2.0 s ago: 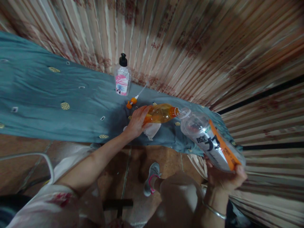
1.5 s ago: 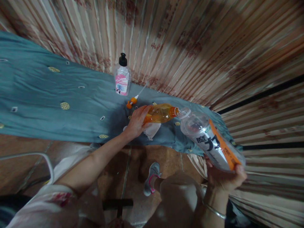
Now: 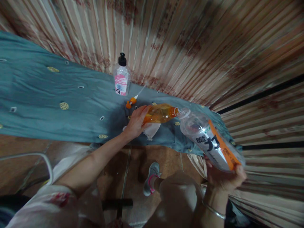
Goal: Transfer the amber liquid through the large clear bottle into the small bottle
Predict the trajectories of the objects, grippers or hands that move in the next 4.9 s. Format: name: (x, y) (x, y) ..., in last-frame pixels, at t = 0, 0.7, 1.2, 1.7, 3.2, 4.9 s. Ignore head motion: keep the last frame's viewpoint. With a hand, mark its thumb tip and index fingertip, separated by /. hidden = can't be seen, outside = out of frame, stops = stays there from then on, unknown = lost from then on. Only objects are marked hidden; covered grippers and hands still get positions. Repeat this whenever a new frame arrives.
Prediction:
large clear bottle with orange and white label: (211, 141) (211, 141) (211, 141) (211, 142) (207, 140) (206, 129)
right hand: (239, 165)/(226, 148) (239, 165)/(226, 150) (240, 165)/(226, 152) (240, 166)/(224, 152) (232, 162)/(219, 147) (233, 143)/(217, 129)

